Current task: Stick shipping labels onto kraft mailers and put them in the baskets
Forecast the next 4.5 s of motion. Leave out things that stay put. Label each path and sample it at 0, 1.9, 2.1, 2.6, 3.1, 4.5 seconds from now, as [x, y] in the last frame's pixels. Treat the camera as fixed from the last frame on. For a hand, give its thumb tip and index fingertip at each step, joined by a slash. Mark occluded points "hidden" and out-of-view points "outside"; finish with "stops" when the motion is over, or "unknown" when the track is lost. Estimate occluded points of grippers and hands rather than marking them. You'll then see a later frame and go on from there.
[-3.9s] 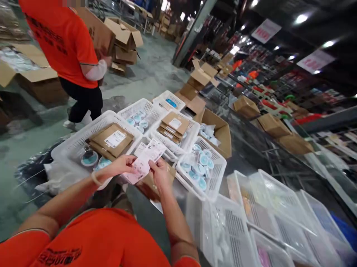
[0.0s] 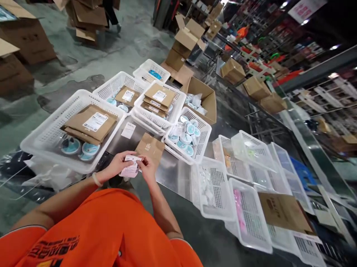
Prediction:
strip of shipping labels: [131, 167] [128, 172] [127, 171] [125, 165] [127, 172] [142, 162]
kraft mailer: [150, 151] [151, 150] [154, 137] [160, 96] stops
left hand: [135, 163]/[135, 154] [134, 164]/[135, 159] [131, 163]/[133, 160] [127, 168]/[129, 158] unknown
right hand: [136, 160]/[137, 157] [158, 161]/[163, 155] [163, 153]/[167, 146] [136, 114]/[139, 109] [130, 173]/[131, 174] [153, 143]/[153, 144]

